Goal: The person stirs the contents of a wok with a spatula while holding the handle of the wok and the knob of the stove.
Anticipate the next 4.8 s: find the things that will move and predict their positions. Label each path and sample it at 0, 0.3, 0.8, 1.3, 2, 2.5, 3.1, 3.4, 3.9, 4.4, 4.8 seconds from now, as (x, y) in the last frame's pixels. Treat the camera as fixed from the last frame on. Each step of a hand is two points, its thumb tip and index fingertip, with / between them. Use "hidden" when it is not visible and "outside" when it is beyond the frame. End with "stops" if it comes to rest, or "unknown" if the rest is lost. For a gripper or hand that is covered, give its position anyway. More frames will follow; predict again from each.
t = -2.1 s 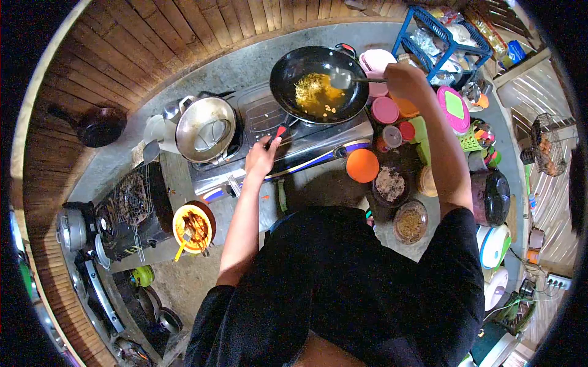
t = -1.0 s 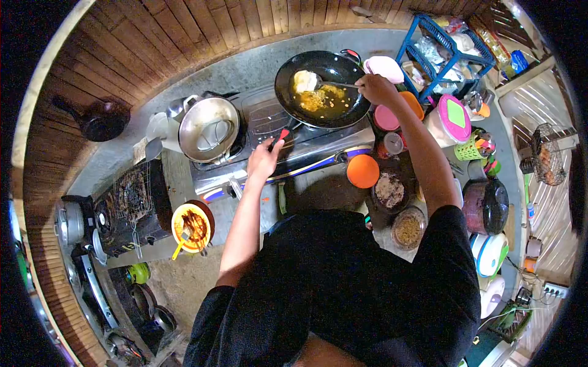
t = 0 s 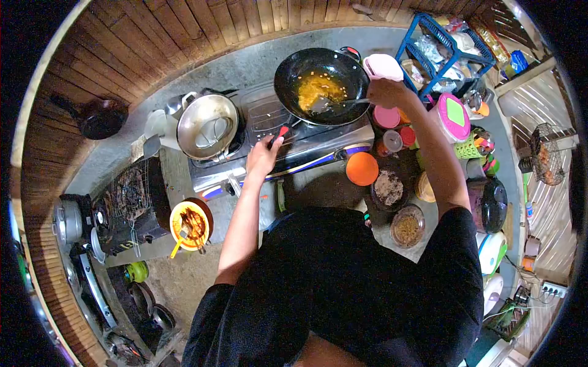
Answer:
metal spatula: (345, 102) (332, 91) (359, 92) (330, 112) (366, 98) (343, 108) (364, 88) (339, 103) (362, 98) (342, 116) (344, 95)
left hand: (282, 136)/(273, 136) (282, 137)/(272, 136) (282, 142)/(274, 131) (285, 145)/(281, 134) (286, 151)/(279, 134) (289, 147)/(279, 134) (288, 148)/(279, 134) (290, 148)/(281, 133) stops
right hand: (372, 98)/(374, 97) (359, 90)/(363, 92) (383, 95)/(385, 96) (356, 130)/(356, 126) (378, 132)/(381, 125) (367, 126)/(365, 124) (379, 114)/(378, 107) (362, 122)/(361, 115) (377, 128)/(377, 118) (367, 134)/(365, 131) (365, 117)/(362, 110)

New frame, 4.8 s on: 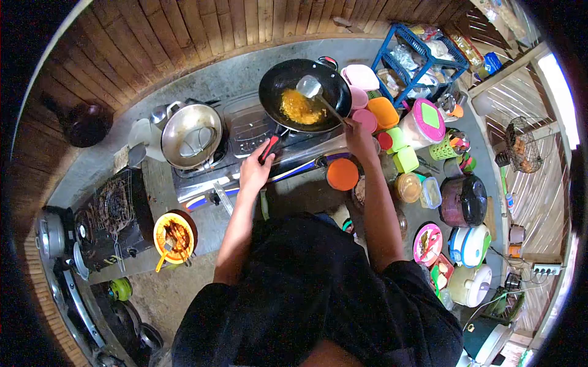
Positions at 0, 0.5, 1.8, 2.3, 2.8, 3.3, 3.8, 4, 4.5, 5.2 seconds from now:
metal spatula: (325, 103) (324, 104) (319, 124) (340, 90) (325, 112) (344, 98) (326, 120) (316, 120) (338, 94) (322, 104)
right hand: (345, 122)/(342, 117) (342, 119)/(341, 116) (346, 138)/(342, 133) (358, 113)/(355, 105) (348, 124)/(344, 122) (361, 121)/(358, 112) (354, 133)/(351, 128) (348, 132)/(341, 132) (357, 112)/(355, 108) (348, 123)/(344, 118)

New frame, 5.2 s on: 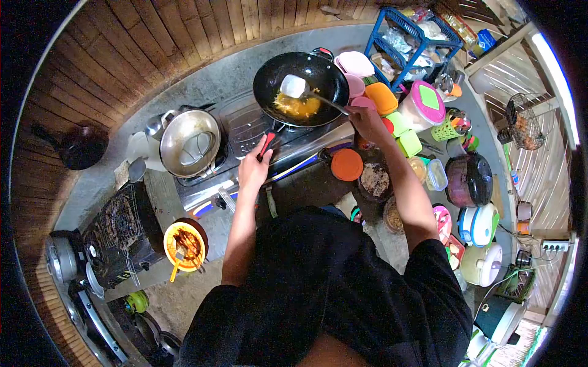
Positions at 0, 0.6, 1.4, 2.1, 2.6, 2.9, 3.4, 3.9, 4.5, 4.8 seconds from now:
metal spatula: (319, 97) (332, 113) (336, 84) (321, 95) (333, 101) (313, 114) (340, 87) (312, 105) (339, 113) (333, 109)
right hand: (348, 113)/(344, 109) (361, 119)/(355, 116) (358, 100)/(355, 96) (354, 111)/(347, 102) (361, 116)/(358, 114) (342, 128)/(336, 121) (358, 119)/(356, 106) (339, 123)/(335, 119) (377, 132)/(371, 121) (361, 125)/(359, 120)

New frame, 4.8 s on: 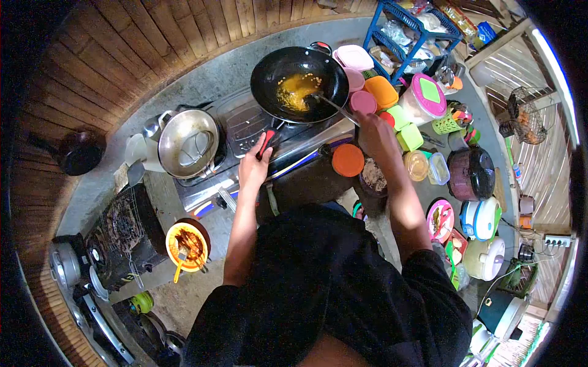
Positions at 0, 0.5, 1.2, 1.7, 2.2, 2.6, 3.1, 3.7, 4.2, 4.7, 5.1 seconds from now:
metal spatula: (333, 105) (327, 70) (316, 103) (337, 79) (327, 107) (325, 87) (340, 100) (336, 76) (314, 103) (334, 76) (318, 92)
right hand: (362, 121)/(359, 115) (351, 91)/(347, 82) (340, 115)/(336, 113) (357, 97)/(354, 92) (356, 116)/(350, 112) (352, 99)/(348, 95) (364, 108)/(361, 104) (357, 97)/(355, 90) (342, 114)/(337, 110) (355, 97)/(353, 92) (340, 105)/(338, 102)

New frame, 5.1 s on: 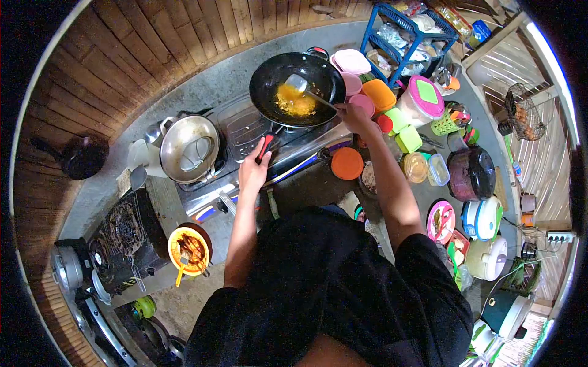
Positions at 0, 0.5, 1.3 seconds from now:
metal spatula: (315, 96) (328, 91) (307, 112)
right hand: (337, 109)/(335, 106) (348, 112)/(347, 106) (338, 126)/(332, 122)

